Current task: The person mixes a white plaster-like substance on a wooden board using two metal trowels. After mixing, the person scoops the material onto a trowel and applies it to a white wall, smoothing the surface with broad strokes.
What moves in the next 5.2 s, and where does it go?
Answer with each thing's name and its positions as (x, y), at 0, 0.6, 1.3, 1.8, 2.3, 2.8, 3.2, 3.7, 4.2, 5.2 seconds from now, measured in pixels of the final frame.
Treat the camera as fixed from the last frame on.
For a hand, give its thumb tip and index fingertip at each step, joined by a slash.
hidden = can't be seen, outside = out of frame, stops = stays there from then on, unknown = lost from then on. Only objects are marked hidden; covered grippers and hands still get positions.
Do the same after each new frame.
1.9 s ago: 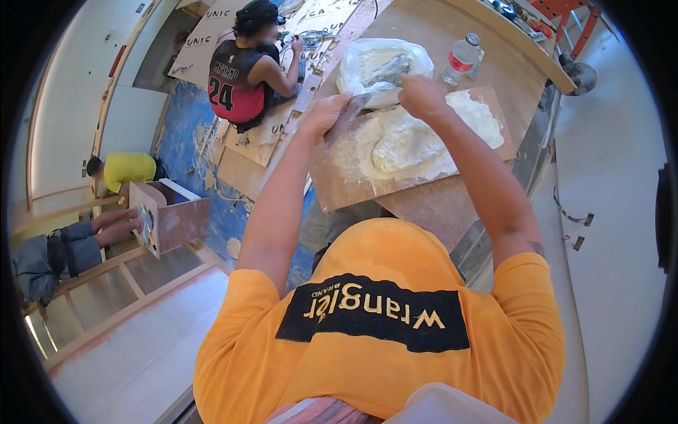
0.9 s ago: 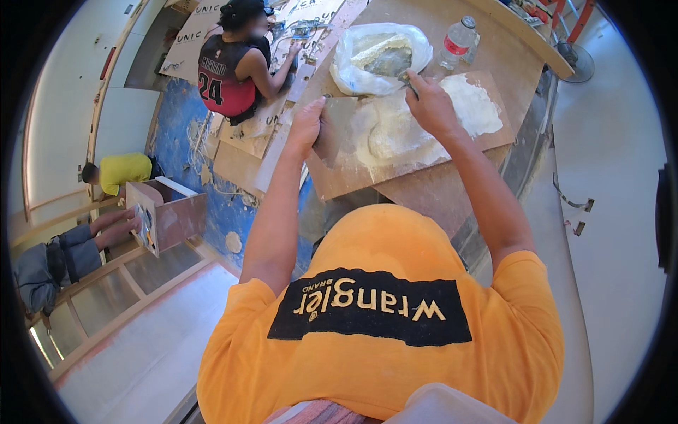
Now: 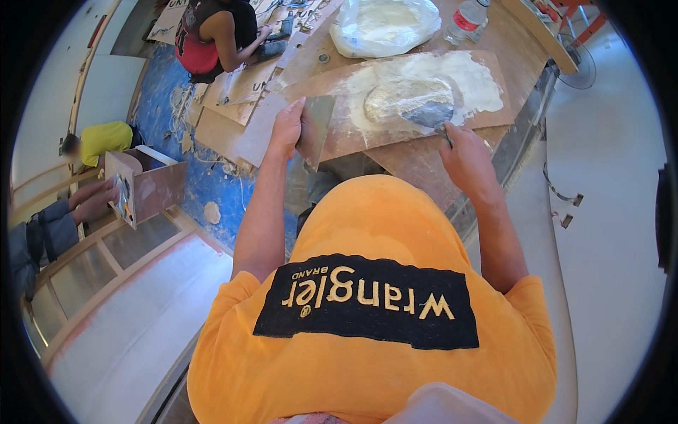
wide putty knife with dark handle: (433, 118) (441, 114) (447, 72) (401, 33) (395, 31) (433, 61) (423, 124) (415, 125) (446, 119) (452, 115)
flat rectangular metal scraper: (315, 129) (315, 139) (316, 135) (308, 144) (310, 142) (313, 142) (314, 139) (312, 148) (315, 142) (318, 140)
left hand: (301, 98)/(313, 102) (298, 111)/(312, 116) (300, 108)/(316, 118) (295, 120)/(309, 128) (296, 118)/(311, 126) (300, 118)/(315, 125) (302, 115)/(316, 125) (300, 125)/(313, 131) (305, 118)/(317, 126) (306, 117)/(318, 123)
right hand: (447, 141)/(449, 126) (461, 136)/(461, 125) (474, 105)/(474, 87) (415, 45)/(418, 44) (416, 51)/(413, 35) (456, 99)/(455, 76) (446, 149)/(445, 131) (448, 151)/(442, 138) (475, 155)/(473, 134) (476, 135)/(476, 120)

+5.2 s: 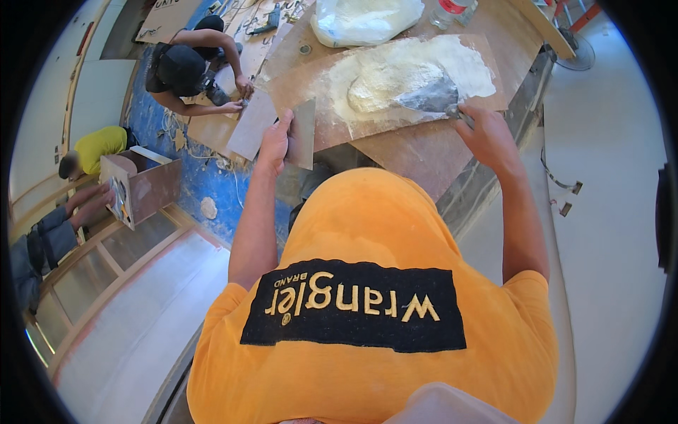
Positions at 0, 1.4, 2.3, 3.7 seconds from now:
wide putty knife with dark handle: (438, 101) (427, 99) (442, 69) (455, 122)
flat rectangular metal scraper: (301, 134) (305, 134) (311, 124) (310, 129)
right hand: (463, 120)/(463, 105) (445, 117)/(452, 112) (461, 67)/(460, 56) (485, 139)/(478, 136)

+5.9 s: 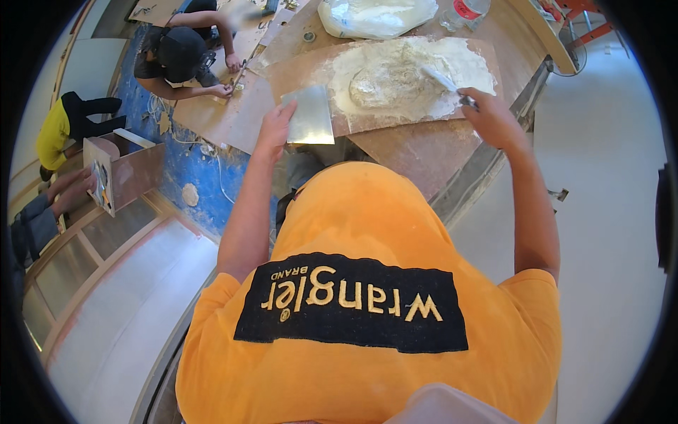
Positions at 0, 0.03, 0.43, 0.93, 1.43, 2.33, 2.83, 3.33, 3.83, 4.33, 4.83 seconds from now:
wide putty knife with dark handle: (447, 85) (451, 83) (465, 120) (428, 103) (423, 89) (437, 104) (460, 108) (435, 105) (442, 110) (458, 120) (445, 104)
flat rectangular metal scraper: (308, 116) (307, 116) (307, 115) (310, 106) (310, 114) (326, 101) (401, 92) (406, 87) (413, 89) (405, 66) (426, 93)
left hand: (294, 101)/(303, 105) (294, 101)/(303, 105) (292, 100)/(301, 104) (298, 91)/(307, 96) (296, 100)/(304, 105) (310, 85)/(321, 88) (388, 74)/(398, 78) (395, 66)/(410, 71) (402, 68)/(417, 75) (398, 52)/(403, 64) (421, 83)/(413, 96)
right hand: (468, 105)/(460, 89) (473, 105)/(467, 90) (483, 127)/(477, 131) (437, 110)/(430, 104) (443, 124)/(427, 98) (455, 133)/(440, 108) (445, 145)/(453, 115) (435, 145)/(440, 112) (442, 146)/(446, 116) (452, 154)/(459, 126) (444, 125)/(447, 109)

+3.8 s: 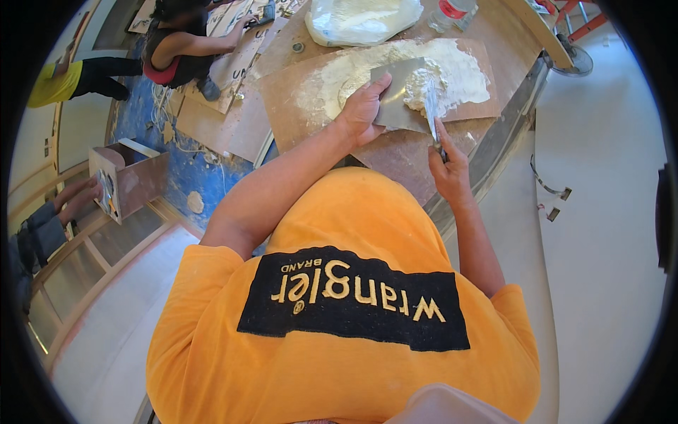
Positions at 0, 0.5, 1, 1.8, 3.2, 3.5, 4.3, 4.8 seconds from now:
wide putty knife with dark handle: (432, 114) (449, 124) (434, 109) (460, 104) hidden (474, 123) (444, 131) (428, 133)
flat rectangular metal scraper: (400, 95) (391, 73) (412, 99) (431, 97) (445, 115) (399, 73) (294, 96) (282, 117)
left hand: (388, 75)/(405, 80) (383, 59)/(390, 70) (406, 90)/(400, 103) (412, 83)/(425, 93) (440, 89)/(447, 108) (381, 55)/(394, 70) (268, 89)/(283, 93) (257, 110)/(272, 108)
right hand: (433, 151)/(436, 120) (443, 159)/(450, 130) (432, 130)/(437, 113) (429, 135)/(427, 128) (405, 142)/(405, 145) (469, 144)/(460, 148) (454, 148)/(451, 157) (438, 146)/(442, 157)

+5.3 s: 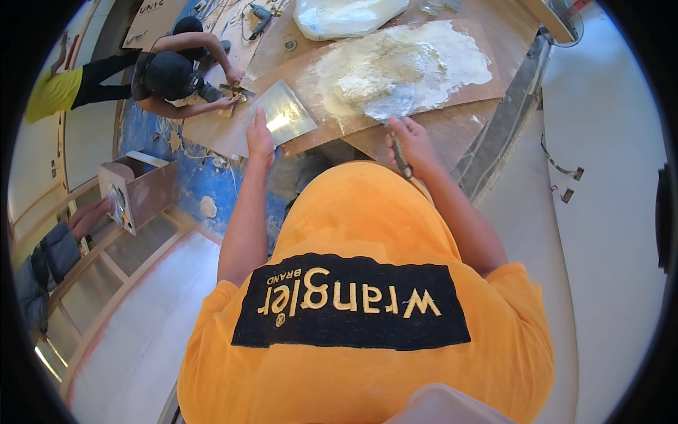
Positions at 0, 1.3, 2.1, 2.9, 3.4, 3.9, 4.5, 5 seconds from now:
wide putty knife with dark handle: (391, 114) (443, 51) (375, 58) (416, 80) (357, 63) (393, 81) (412, 82) (426, 125)
flat rectangular metal scraper: (281, 113) (285, 118) (287, 116) (289, 115) (291, 115) (291, 113) (322, 108) (340, 81)
left hand: (255, 109)/(270, 106) (263, 116)/(278, 117) (264, 115)/(278, 119) (267, 112)/(282, 116) (267, 113)/(281, 115) (269, 111)/(283, 113) (305, 102)/(310, 109) (321, 70)/(328, 88)
right hand: (390, 119)/(390, 132) (454, 49)/(460, 50) (411, 63)/(408, 62) (427, 80)/(436, 82) (408, 76)/(381, 57) (423, 103)/(396, 86) (432, 113)/(425, 95) (445, 139)/(441, 142)

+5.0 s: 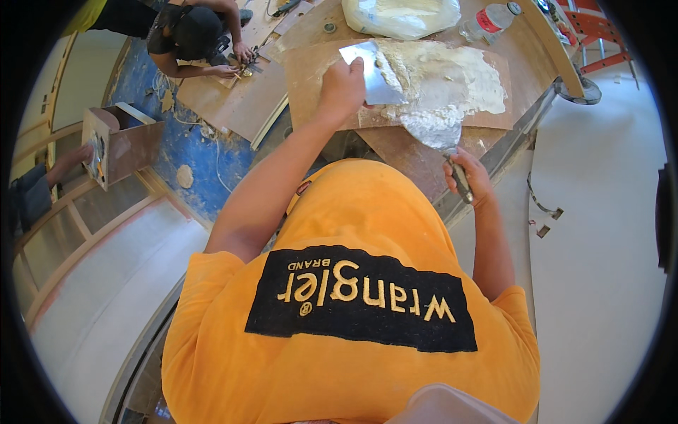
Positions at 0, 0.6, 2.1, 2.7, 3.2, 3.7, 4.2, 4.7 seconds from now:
wide putty knife with dark handle: (440, 138) (443, 106) (450, 139) (437, 89) (433, 97) (417, 86) (470, 123) (429, 106)
flat rectangular metal scraper: (374, 74) (333, 102) (399, 60) (361, 81) (347, 106) (364, 105) (388, 86) (357, 78)
left hand: (360, 59)/(359, 79) (316, 92)/(325, 99) (400, 62)/(387, 62) (361, 75)/(348, 81) (335, 94)/(336, 110) (354, 97)/(358, 111) (380, 73)/(386, 81) (341, 71)/(351, 76)
right hand: (454, 155)/(449, 156) (434, 127)/(428, 123) (467, 156)/(457, 149) (453, 122)/(444, 99) (454, 129)/(437, 102) (437, 116)/(422, 93) (484, 134)/(477, 135) (441, 124)/(435, 125)

